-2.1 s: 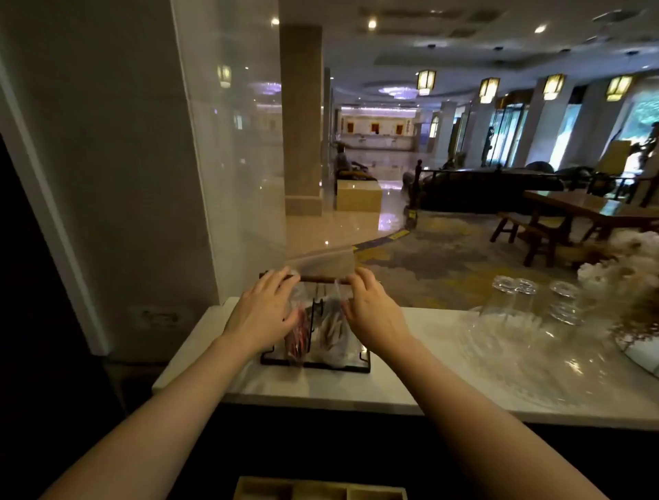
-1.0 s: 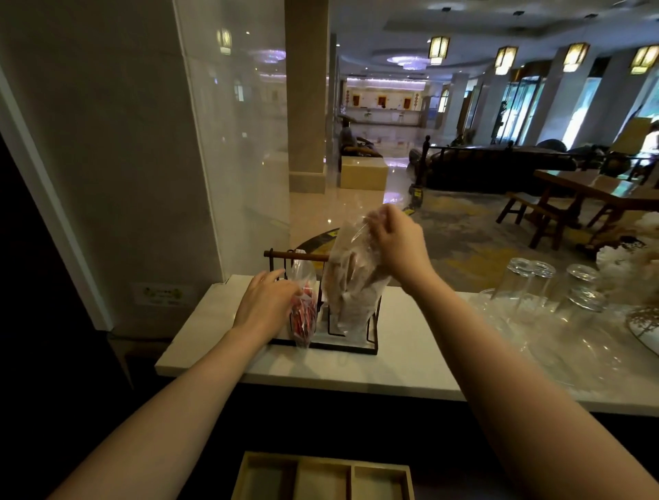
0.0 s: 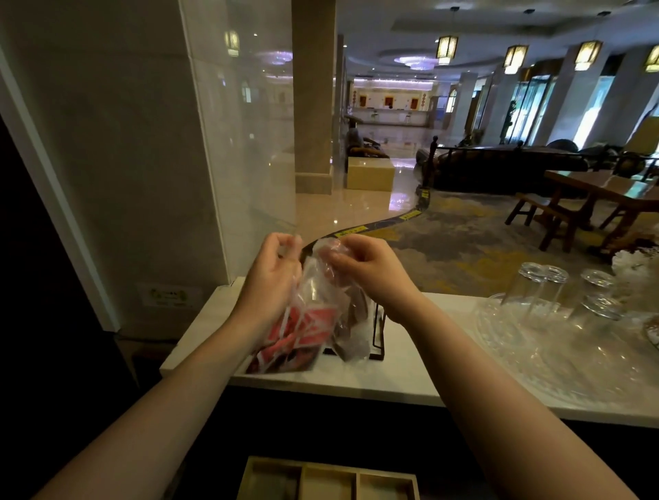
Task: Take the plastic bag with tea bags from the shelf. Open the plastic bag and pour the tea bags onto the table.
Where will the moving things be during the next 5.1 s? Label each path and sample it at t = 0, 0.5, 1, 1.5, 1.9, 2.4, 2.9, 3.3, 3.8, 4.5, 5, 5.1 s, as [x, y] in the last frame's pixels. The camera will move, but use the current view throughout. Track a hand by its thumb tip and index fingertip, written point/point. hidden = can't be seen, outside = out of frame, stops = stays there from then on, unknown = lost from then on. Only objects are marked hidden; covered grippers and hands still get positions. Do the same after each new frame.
clear plastic bag for green tea bags: [350, 308] [350, 308] [358, 304] [359, 306] [359, 304] [356, 228] [329, 386] outside outside outside outside outside
clear plastic bag for red tea bags: [295, 328] [287, 348] [288, 340] [298, 338] [300, 341] [304, 349] [290, 475] outside outside outside outside outside
clear plastic bag for brown tea bags: [348, 309] [322, 319] [322, 314] [330, 310] [329, 313] [328, 323] [328, 408] [327, 489] outside outside stops
bunch of green tea bags: hidden hidden [355, 317] [357, 319] [359, 322] [346, 250] [321, 411] outside outside outside outside outside
bunch of red tea bags: [293, 338] [278, 370] [277, 363] [288, 359] [291, 362] [294, 368] [290, 479] hidden hidden outside outside outside
bunch of brown tea bags: [351, 320] hidden hidden hidden hidden hidden hidden hidden hidden outside stops
left hand: [300, 235]/[307, 243] [299, 272]/[297, 299] [304, 274]/[303, 298] [309, 279]/[303, 304] [308, 284]/[309, 302] [311, 291]/[312, 307] [312, 352]/[323, 375] [324, 499]/outside outside outside outside outside
right hand: [324, 252]/[324, 259] [326, 240]/[322, 242] [344, 254]/[353, 266] [347, 288]/[340, 258] [349, 268]/[340, 263] [379, 173]/[372, 173] [347, 290]/[337, 293] [327, 435]/[326, 439] outside outside outside outside

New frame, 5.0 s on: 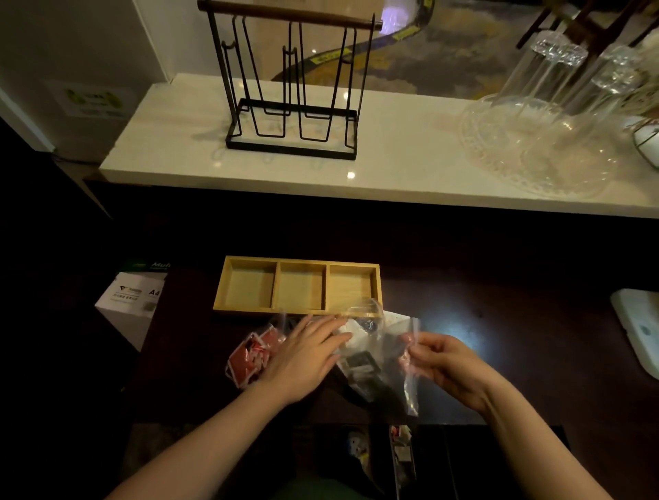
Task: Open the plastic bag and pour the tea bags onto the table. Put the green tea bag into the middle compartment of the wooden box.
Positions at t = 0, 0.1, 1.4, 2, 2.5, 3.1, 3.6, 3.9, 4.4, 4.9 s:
clear plastic bag for green tea bags: [381, 366] [374, 363] [352, 379] [346, 361] [346, 380] [306, 272] [260, 260] [256, 255] [278, 257] [284, 243]
bunch of green tea bags: [364, 373] [364, 369] hidden hidden hidden [300, 286] [245, 263] [267, 267] [302, 285] [303, 287]
left hand: [341, 351]/[353, 331] [352, 331]/[357, 323] [343, 337]/[344, 341] [311, 330]/[313, 331] [337, 329]/[338, 338] [285, 289]/[306, 303] [208, 249]/[212, 265] [214, 228]/[210, 244] [251, 222]/[244, 235] [253, 207]/[247, 218]
right hand: [409, 351]/[396, 341] [391, 350]/[384, 341] [337, 334]/[338, 335] [386, 333]/[382, 331] [330, 365]/[334, 325] [308, 255]/[321, 253] [315, 250]/[316, 238] [311, 263]/[311, 263] [323, 275]/[319, 273] [327, 263]/[325, 263]

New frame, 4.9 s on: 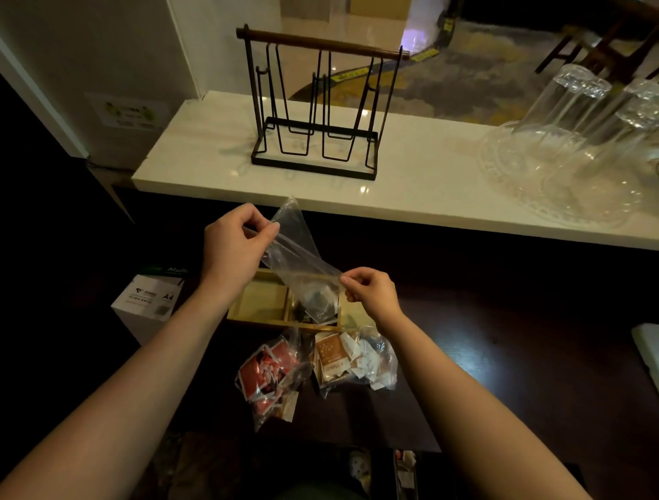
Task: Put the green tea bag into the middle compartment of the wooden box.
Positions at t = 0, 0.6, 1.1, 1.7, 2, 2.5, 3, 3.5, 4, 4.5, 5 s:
clear plastic bag for green tea bags: [302, 258] [335, 249] [394, 261] [438, 301] [433, 298] stops
clear plastic bag for red tea bags: [271, 375] [271, 375] [271, 375] [294, 378] [291, 373] [283, 368] [283, 366] [282, 364] [279, 359] [275, 367] [276, 375]
bunch of red tea bags: [268, 374] [268, 374] [277, 376] [284, 378] [281, 379] [280, 379] [279, 380] [279, 381] [276, 380] [273, 386] [274, 391]
left hand: [275, 223]/[269, 234] [267, 229]/[271, 235] [312, 353]/[314, 338] [286, 364]/[292, 345] [282, 358]/[290, 350] [283, 361]/[294, 348] [287, 361]/[295, 348] [287, 361]/[294, 348] [285, 359]/[289, 351] [272, 365]/[267, 356] [277, 362]/[274, 355]
right hand: [341, 280]/[340, 280] [380, 268]/[378, 268] [432, 285]/[430, 285] [452, 312]/[467, 310] [367, 309]/[377, 294] [329, 314]/[342, 300] [333, 293]/[321, 278] [325, 310]/[316, 288] [335, 307]/[329, 295] [266, 350]/[277, 349] [273, 360]/[287, 351]

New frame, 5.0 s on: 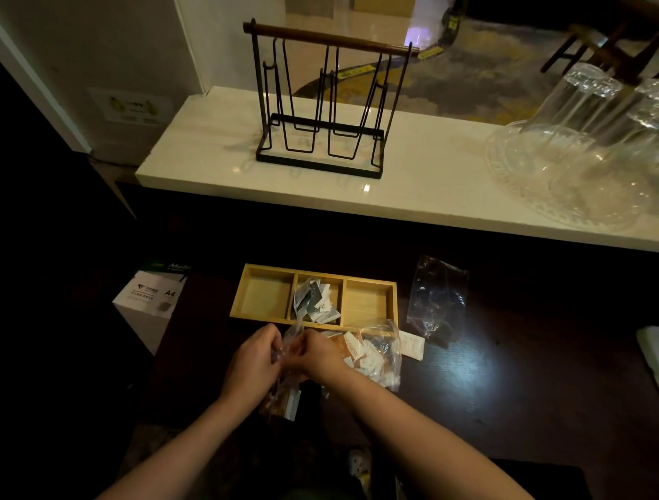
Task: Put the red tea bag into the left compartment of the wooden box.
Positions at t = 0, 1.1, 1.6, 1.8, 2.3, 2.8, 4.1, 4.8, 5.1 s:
clear plastic bag for red tea bags: [285, 376] [283, 379] [290, 377] [290, 377] [285, 381] [287, 381] [253, 295] [235, 274] [240, 269]
bunch of red tea bags: [278, 390] [275, 384] [274, 385] [276, 385] [275, 387] [278, 393] [254, 300] [252, 280] [256, 282]
left hand: [281, 361]/[278, 354] [289, 345]/[295, 355] [299, 340]/[297, 346] [297, 342]/[295, 348] [293, 331]/[293, 343] [287, 335]/[288, 347] [222, 296]/[246, 300] [197, 233]/[199, 246] [217, 228]/[211, 238]
right hand: [277, 359]/[291, 350] [297, 358]/[301, 353] [291, 348]/[293, 340] [297, 344]/[295, 343] [301, 342]/[292, 337] [308, 328]/[303, 330] [272, 246]/[276, 253] [284, 278]/[283, 275] [288, 283]/[286, 281]

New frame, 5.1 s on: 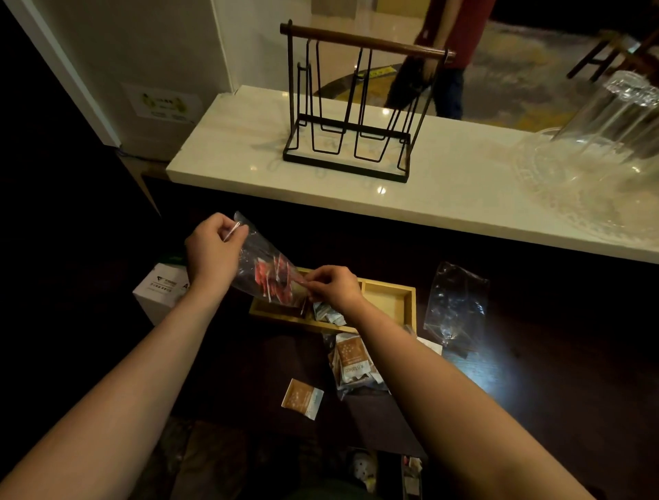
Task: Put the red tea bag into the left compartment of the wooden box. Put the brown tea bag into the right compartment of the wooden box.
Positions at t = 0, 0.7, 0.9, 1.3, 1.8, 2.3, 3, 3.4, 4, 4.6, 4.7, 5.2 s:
clear plastic bag for red tea bags: [265, 268] [275, 257] [277, 261] [287, 260] [360, 261] [480, 295] [491, 315] stops
clear plastic bag for brown tea bags: [356, 364] [356, 364] [356, 364] [356, 364] [356, 364] [390, 365] [391, 366] [385, 364] [367, 369] [366, 373] [364, 374] [358, 372]
bunch of red tea bags: [276, 280] [287, 285] [288, 293] [309, 295] stops
bunch of brown tea bags: [355, 362] [355, 362] [355, 362] [355, 362] [355, 362] [382, 365] [382, 366] [376, 363] [358, 375] [358, 377] [357, 377] [351, 376]
left hand: [243, 226]/[238, 236] [272, 216]/[263, 221] [274, 218]/[265, 223] [259, 209]/[253, 220] [271, 236]/[274, 241] [369, 362]/[373, 342] [362, 377]/[371, 355] [349, 373]/[362, 355] [371, 325]/[363, 332] [357, 336]/[363, 346] [356, 338]/[358, 345] [359, 330]/[362, 343]
right hand: [309, 284]/[307, 281] [309, 289]/[308, 285] [306, 296]/[305, 293] [323, 285]/[326, 271] [395, 285]/[394, 289] [489, 320]/[488, 319] [442, 328]/[443, 322] [404, 364]/[400, 364] [367, 351]/[370, 352] [362, 337]/[355, 315] [362, 336]/[349, 311] [352, 346]/[352, 313]

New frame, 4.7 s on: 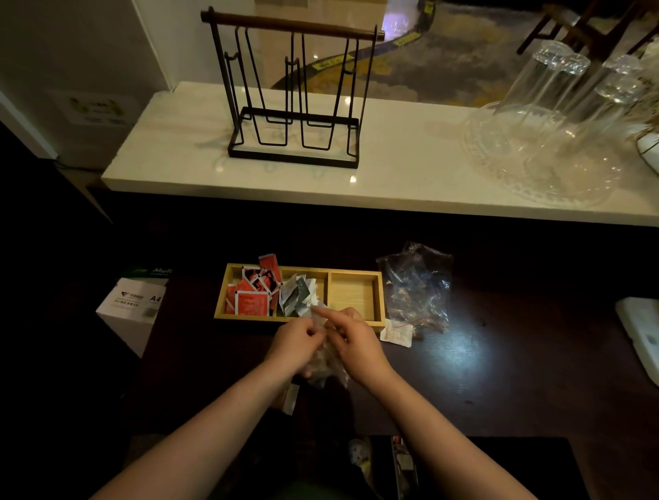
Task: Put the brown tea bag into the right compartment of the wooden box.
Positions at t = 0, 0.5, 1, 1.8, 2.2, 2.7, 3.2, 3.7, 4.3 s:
clear plastic bag for brown tea bags: [325, 363] [318, 363] [328, 361] [327, 364] [325, 348] [316, 354] [299, 293] [305, 281] [328, 271]
bunch of brown tea bags: [324, 367] [317, 367] [322, 367] [325, 370] [322, 355] [315, 360] [289, 295] [304, 283] [349, 291]
left hand: [322, 328]/[325, 335] [324, 321]/[327, 333] [331, 319]/[328, 330] [324, 315]/[328, 328] [298, 319]/[291, 334] [304, 307]/[308, 329] [258, 286]/[273, 288] [266, 245]/[259, 273] [301, 231]/[290, 253]
right hand: [327, 326]/[311, 303] [317, 337]/[314, 305] [329, 329]/[327, 324] [333, 322]/[326, 319] [365, 310]/[358, 307] [309, 318]/[308, 308] [332, 245]/[333, 245] [358, 268]/[360, 269] [370, 277]/[371, 276]

